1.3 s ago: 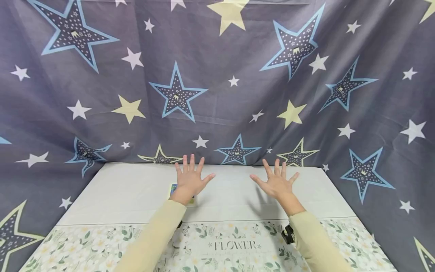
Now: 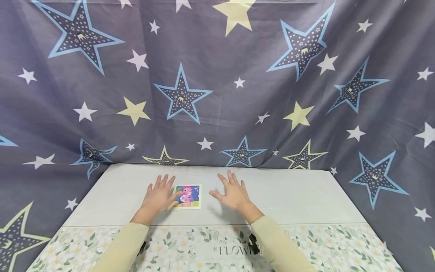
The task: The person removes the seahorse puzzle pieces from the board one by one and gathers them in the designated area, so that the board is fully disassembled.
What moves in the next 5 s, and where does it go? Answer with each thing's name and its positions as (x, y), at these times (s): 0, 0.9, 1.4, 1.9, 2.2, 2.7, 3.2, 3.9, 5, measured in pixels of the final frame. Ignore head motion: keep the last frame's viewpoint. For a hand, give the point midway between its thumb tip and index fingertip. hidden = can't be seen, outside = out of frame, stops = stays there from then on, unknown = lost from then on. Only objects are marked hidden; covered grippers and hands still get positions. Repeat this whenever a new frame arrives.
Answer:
seahorse puzzle board: (187, 196) (187, 196) (187, 196) (189, 197) (193, 197) (205, 198) (216, 199) (228, 203) (238, 207)
blue corner puzzle piece: (195, 189) (195, 189) (196, 189) (198, 190) (202, 189) (213, 190) (224, 191) (236, 194) (246, 198)
pink seahorse head puzzle piece: (188, 190) (187, 189) (188, 190) (189, 190) (193, 191) (205, 191) (216, 192) (228, 195) (238, 199)
left hand: (174, 182) (175, 190) (176, 194) (177, 195) (182, 195) (194, 196) (204, 198) (216, 202) (226, 206)
right hand: (210, 181) (192, 193) stops

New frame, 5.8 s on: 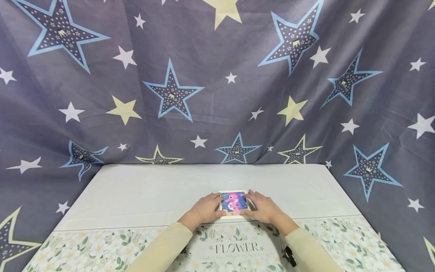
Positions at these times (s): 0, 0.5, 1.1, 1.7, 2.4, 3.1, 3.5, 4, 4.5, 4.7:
right hand: (238, 202) (241, 196) (239, 193) stops

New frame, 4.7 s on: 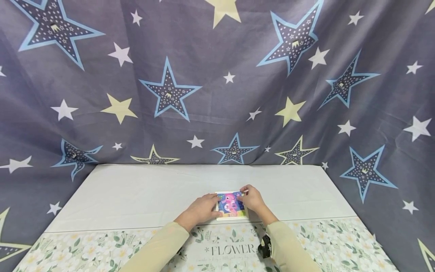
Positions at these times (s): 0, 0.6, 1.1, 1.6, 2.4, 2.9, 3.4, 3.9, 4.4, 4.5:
blue corner puzzle piece: (239, 194) (239, 194) (239, 194) (239, 194) (241, 193) (243, 194) (246, 194) (251, 193) (257, 193) (258, 193)
right hand: (235, 193) (236, 193) (235, 193) (235, 192) (239, 191) (241, 190) (244, 190) (249, 190) (255, 189) (256, 189)

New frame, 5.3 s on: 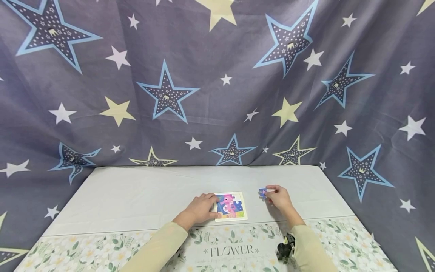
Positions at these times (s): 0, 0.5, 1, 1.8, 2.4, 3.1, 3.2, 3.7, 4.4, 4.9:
blue corner puzzle piece: (263, 193) (269, 193) (274, 194) (279, 193) stops
right hand: (262, 189) (266, 190) (273, 190) (278, 191) stops

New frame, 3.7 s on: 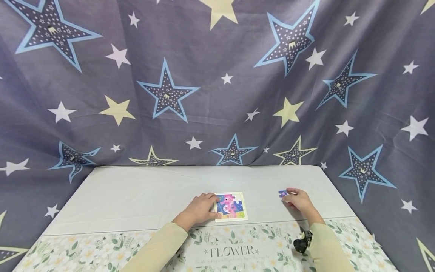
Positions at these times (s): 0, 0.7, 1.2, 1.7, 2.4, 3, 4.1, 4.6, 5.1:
right hand: (280, 194) (280, 194) (279, 193) (280, 192) (280, 193) (279, 192) (264, 190) (257, 191) (250, 194)

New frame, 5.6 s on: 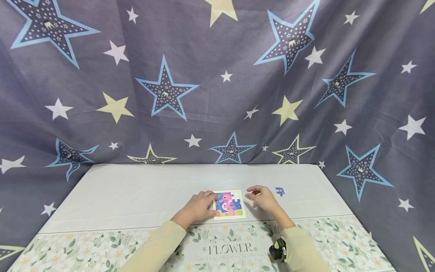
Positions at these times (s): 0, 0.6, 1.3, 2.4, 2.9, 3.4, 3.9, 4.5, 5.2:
right hand: (242, 192) (234, 194) (228, 194) stops

